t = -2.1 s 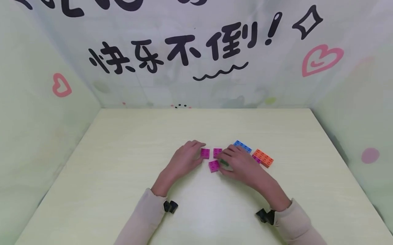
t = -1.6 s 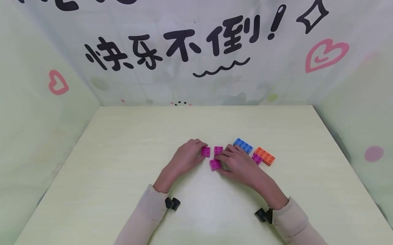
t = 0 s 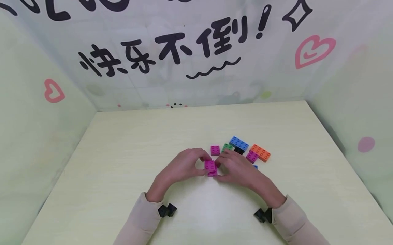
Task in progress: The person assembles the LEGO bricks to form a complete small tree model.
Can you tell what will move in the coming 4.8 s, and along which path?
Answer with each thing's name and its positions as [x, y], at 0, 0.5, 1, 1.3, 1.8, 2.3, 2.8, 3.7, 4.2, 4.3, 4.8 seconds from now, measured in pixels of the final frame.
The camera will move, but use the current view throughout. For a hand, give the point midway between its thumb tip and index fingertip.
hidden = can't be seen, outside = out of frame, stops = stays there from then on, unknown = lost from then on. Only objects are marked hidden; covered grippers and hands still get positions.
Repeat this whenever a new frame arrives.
left hand: [210, 168] [213, 170] [211, 169] [211, 169] [211, 169] [211, 168] [213, 168] [213, 169] [213, 169] [213, 170] [207, 153]

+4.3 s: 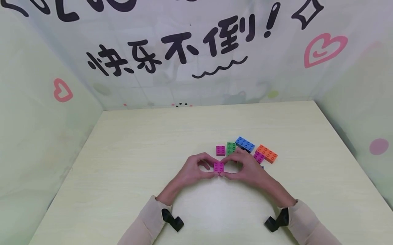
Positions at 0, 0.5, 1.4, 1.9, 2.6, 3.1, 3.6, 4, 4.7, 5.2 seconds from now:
magenta square brick: [220, 150] [220, 150] [222, 150] [221, 149] [219, 164] stops
left hand: [219, 170] [212, 153] [221, 151] [220, 150] [218, 165] [219, 167] [223, 165] stops

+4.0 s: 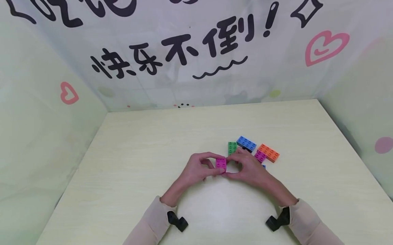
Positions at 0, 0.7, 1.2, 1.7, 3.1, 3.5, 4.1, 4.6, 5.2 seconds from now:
long green brick: [232, 148] [232, 148] [232, 148] [232, 148] [229, 153] [225, 155] [226, 154] [214, 151] [212, 161]
left hand: [224, 166] [224, 166] [223, 166] [224, 167] [228, 153] [225, 153] [227, 155] [216, 152] [214, 164]

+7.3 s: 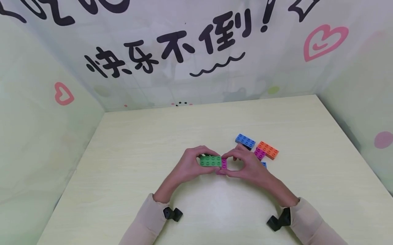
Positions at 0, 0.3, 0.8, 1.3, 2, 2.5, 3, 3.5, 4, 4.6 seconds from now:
long blue brick: [245, 141] [245, 141] [245, 141] [245, 141] [245, 141] [242, 141] [241, 141] [238, 140] [237, 148] [235, 154]
right hand: [223, 168] [223, 167] [223, 167] [223, 168] [235, 159] [243, 140] [241, 140] [236, 138] [235, 148] [232, 157]

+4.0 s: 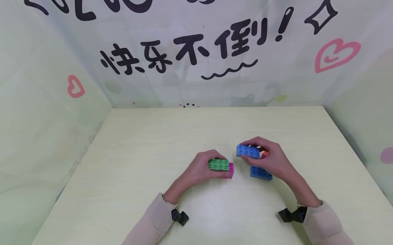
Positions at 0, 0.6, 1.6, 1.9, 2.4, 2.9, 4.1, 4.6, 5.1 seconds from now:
long blue brick: [248, 152] [246, 158] [241, 164] stops
right hand: [244, 152] [241, 160] [236, 168] [237, 168] [236, 168] [236, 169] [234, 171] [265, 147] [269, 161]

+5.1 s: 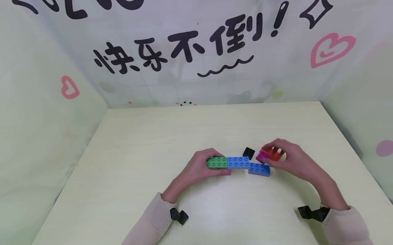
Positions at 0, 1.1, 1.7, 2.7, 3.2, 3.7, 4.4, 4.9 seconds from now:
long green brick: [217, 163] [216, 162] [216, 162] [210, 163] stops
long blue brick: [259, 169] [259, 163] [225, 155] [216, 160] [214, 159] [216, 159] [218, 159] [219, 159]
right hand: [266, 158] [265, 167] [234, 157] [223, 163] [222, 163] [223, 163] [222, 164] [233, 162]

